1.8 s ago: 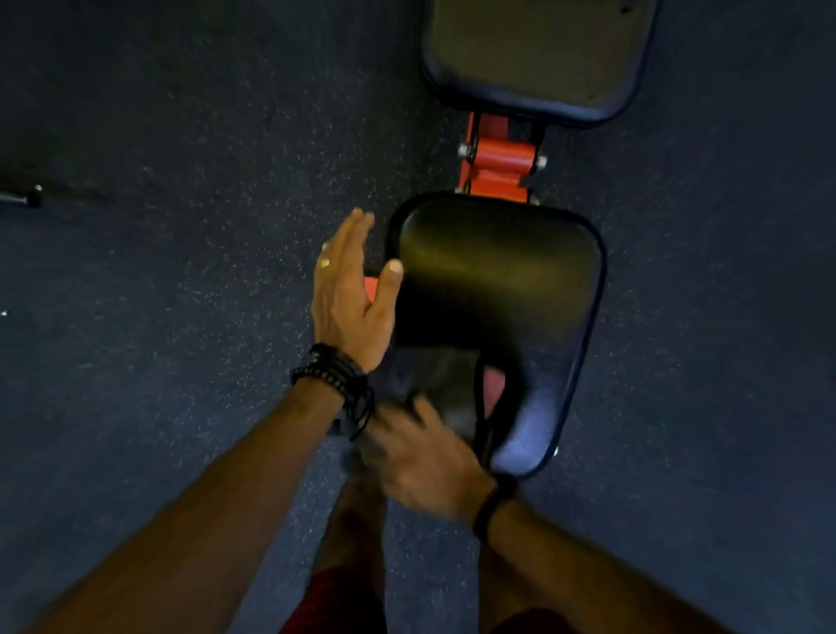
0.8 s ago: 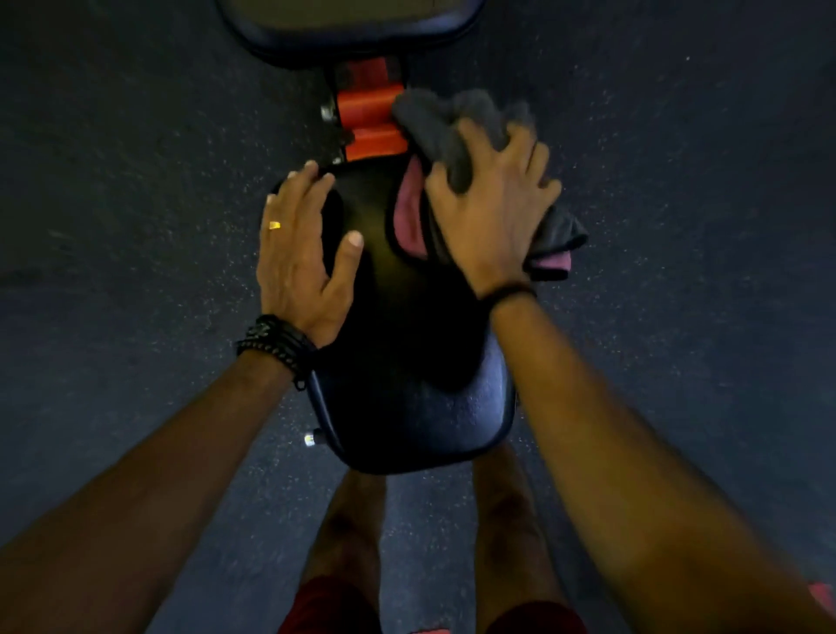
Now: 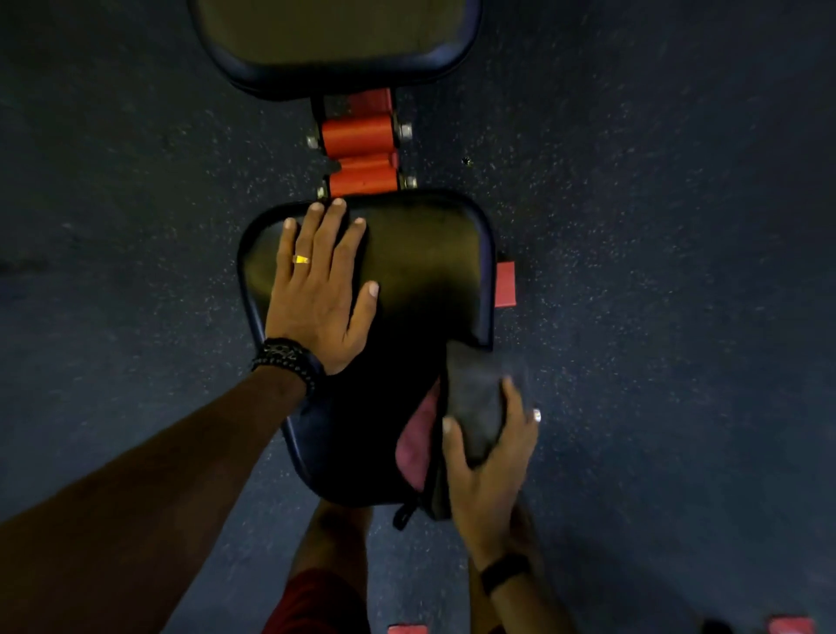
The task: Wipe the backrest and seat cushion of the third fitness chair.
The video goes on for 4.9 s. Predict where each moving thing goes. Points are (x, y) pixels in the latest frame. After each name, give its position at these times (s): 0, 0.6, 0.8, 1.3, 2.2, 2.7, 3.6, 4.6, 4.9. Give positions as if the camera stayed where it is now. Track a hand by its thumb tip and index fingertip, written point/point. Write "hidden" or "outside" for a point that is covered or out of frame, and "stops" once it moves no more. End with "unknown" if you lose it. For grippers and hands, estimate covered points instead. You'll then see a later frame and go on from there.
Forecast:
gray and pink cleaning cloth: (464, 425) (465, 424) (477, 337) (393, 498) (462, 395) (446, 455) (439, 451) (433, 387) (437, 342)
left hand: (372, 277)/(352, 220) (373, 276)/(354, 218) (371, 278)/(353, 221) (370, 277)/(354, 219) (369, 278)/(353, 218) (369, 283)/(353, 222) (178, 345)/(150, 269) (274, 269)/(243, 214) (307, 247)/(282, 201)
right hand: (443, 411)/(498, 368) (460, 408)/(501, 374) (462, 306)/(507, 273) (360, 487)/(405, 476) (432, 356)/(461, 336) (408, 456)/(432, 431) (431, 517)/(385, 519) (390, 376)/(409, 336) (414, 304)/(438, 267)

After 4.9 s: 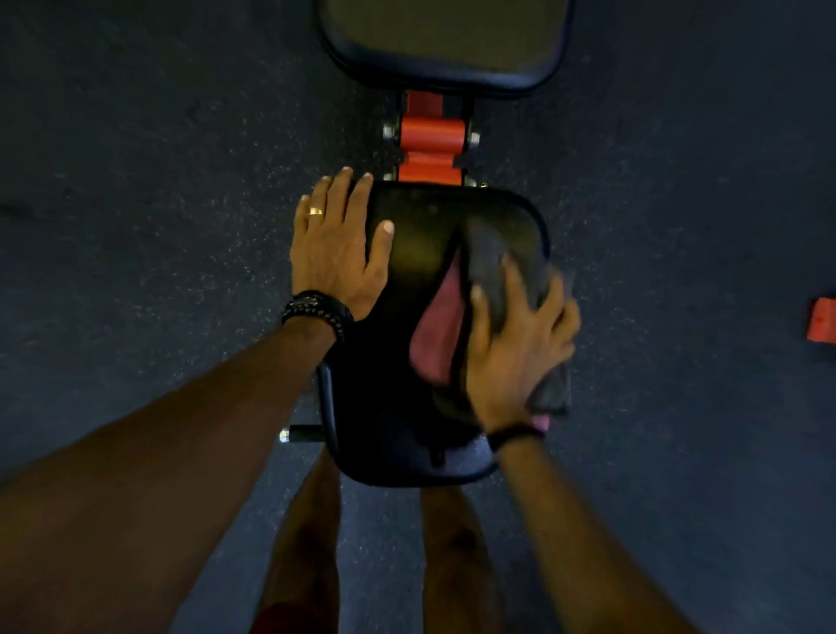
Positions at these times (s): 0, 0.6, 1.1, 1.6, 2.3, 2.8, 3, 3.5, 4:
gray and pink cleaning cloth: (491, 327) (496, 267) (494, 242) (454, 438) outside (601, 77) outside outside outside
left hand: (383, 221)/(360, 176) (375, 216)/(357, 175) (256, 252)/(230, 217) (343, 422)/(335, 362) (213, 477)/(110, 235) outside outside outside outside
right hand: (477, 287)/(500, 259) (470, 226)/(486, 204) (439, 226)/(464, 198) (441, 414)/(440, 365) unknown

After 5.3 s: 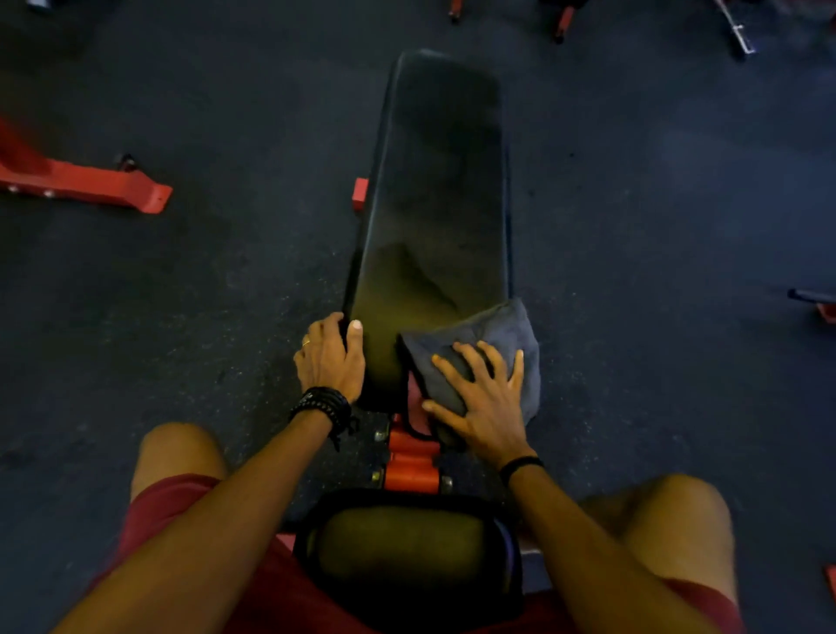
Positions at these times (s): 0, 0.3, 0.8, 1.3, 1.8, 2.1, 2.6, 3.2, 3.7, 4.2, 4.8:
gray and pink cleaning cloth: (470, 369) (490, 333) (496, 261) (485, 279) (471, 332) (487, 220) (472, 301) (493, 221) (447, 257) (417, 246) (379, 253)
left hand: (352, 323)/(339, 318) (380, 294)/(345, 279) (382, 290)/(346, 270) (393, 297)/(379, 276) (390, 298)/(378, 271) (390, 295)/(377, 271) (390, 299)/(377, 273) (390, 296)/(376, 272) (391, 299)/(376, 276) (389, 302)/(374, 281) (331, 269)/(303, 256)
right hand: (428, 398)/(440, 357) (476, 317)/(517, 305) (495, 237)/(516, 236) (445, 255)/(457, 236) (427, 346)/(426, 313) (459, 204)/(470, 187) (440, 304)/(474, 272) (481, 207)/(506, 196) (410, 252)/(423, 224) (386, 259)/(393, 231) (333, 292)/(337, 278)

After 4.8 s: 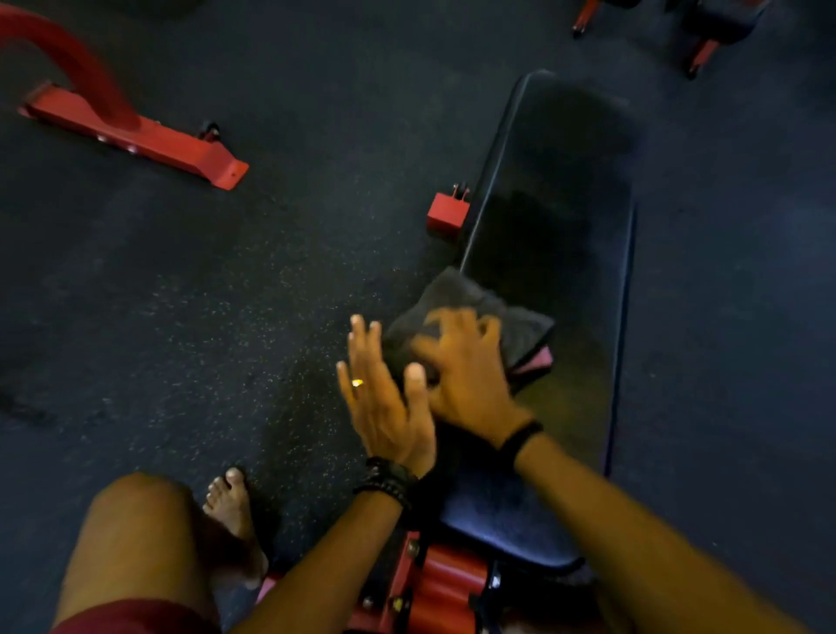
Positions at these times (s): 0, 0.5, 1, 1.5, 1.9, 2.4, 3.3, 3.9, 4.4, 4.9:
gray and pink cleaning cloth: (470, 332) (470, 253) (510, 212) (625, 202) (626, 228) (627, 255) (601, 188) (605, 174) (587, 176) (575, 150)
left hand: (412, 356)/(379, 320) (381, 267)/(371, 238) (475, 243)/(463, 225) (538, 232)/(527, 204) (530, 239)/(520, 211) (531, 238)/(520, 211) (528, 241)/(520, 213) (529, 240)/(519, 214) (525, 245)/(515, 218) (532, 228)/(512, 200)
right hand: (405, 372)/(411, 348) (405, 281)/(432, 271) (472, 230)/(488, 205) (599, 185)/(625, 176) (607, 222)/(640, 211) (612, 243)/(639, 242) (563, 192)/(585, 172) (564, 174)/(593, 157) (548, 194)/(576, 159) (539, 151)/(561, 137)

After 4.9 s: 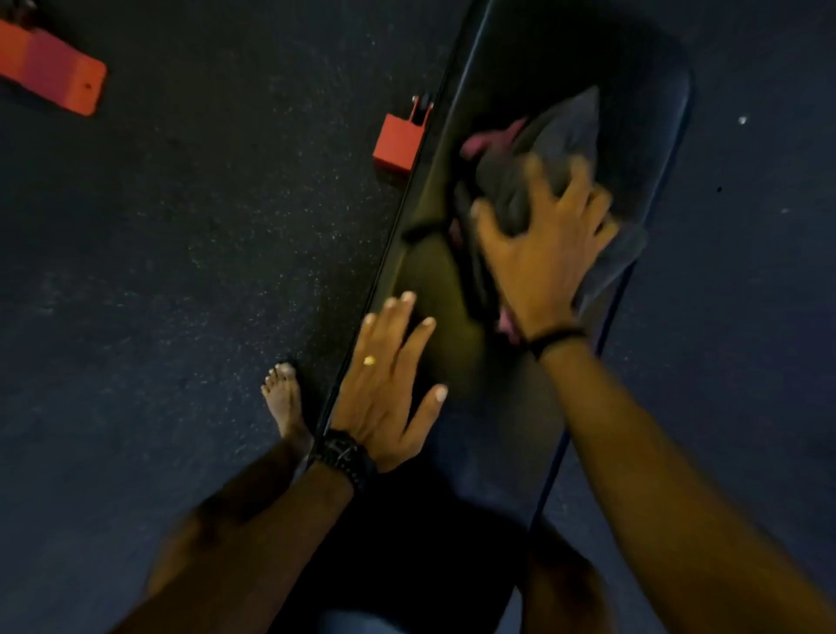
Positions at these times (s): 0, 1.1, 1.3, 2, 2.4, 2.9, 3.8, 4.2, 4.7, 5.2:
gray and pink cleaning cloth: (538, 209) (469, 157) (470, 273) (587, 285) (669, 78) (649, 44) (670, 104) (654, 128) (535, 9) (634, 30)
left hand: (439, 380)/(421, 316) (332, 257)/(312, 225) (382, 242)/(357, 208) (515, 226)/(509, 177) stops
right hand: (477, 212)/(523, 171) (419, 148)/(437, 120) (417, 298)/(436, 251) (565, 281)/(598, 258) (650, 48)/(698, 35) outside (684, 48)/(720, 60) (646, 81)/(692, 68) (501, 27)/outside (595, 35)/outside

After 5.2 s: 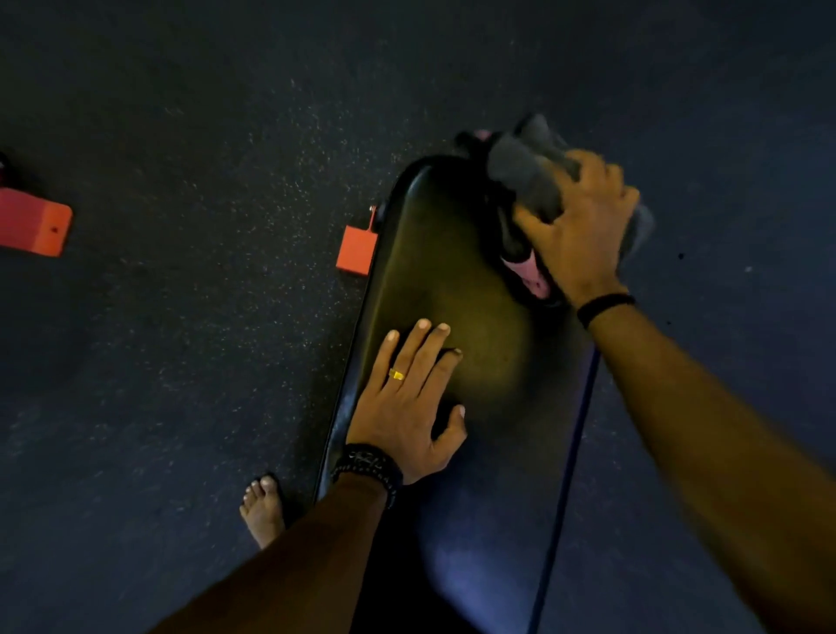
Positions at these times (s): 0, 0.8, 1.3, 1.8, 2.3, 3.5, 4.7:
gray and pink cleaning cloth: (551, 203) (550, 383) (475, 190) (436, 275) (565, 374) (585, 319) outside
left hand: (457, 406)/(449, 351) (455, 404)/(446, 349) (463, 399)/(450, 345) (408, 425)/(387, 355) (442, 416)/(441, 370) (440, 416)/(440, 370) (559, 571)/(562, 421)
right hand: (515, 210)/(537, 162) (518, 393)/(572, 363) (427, 165)/(460, 142) (421, 293)/(419, 247) (537, 371)/(568, 344) (571, 311)/(619, 295) outside

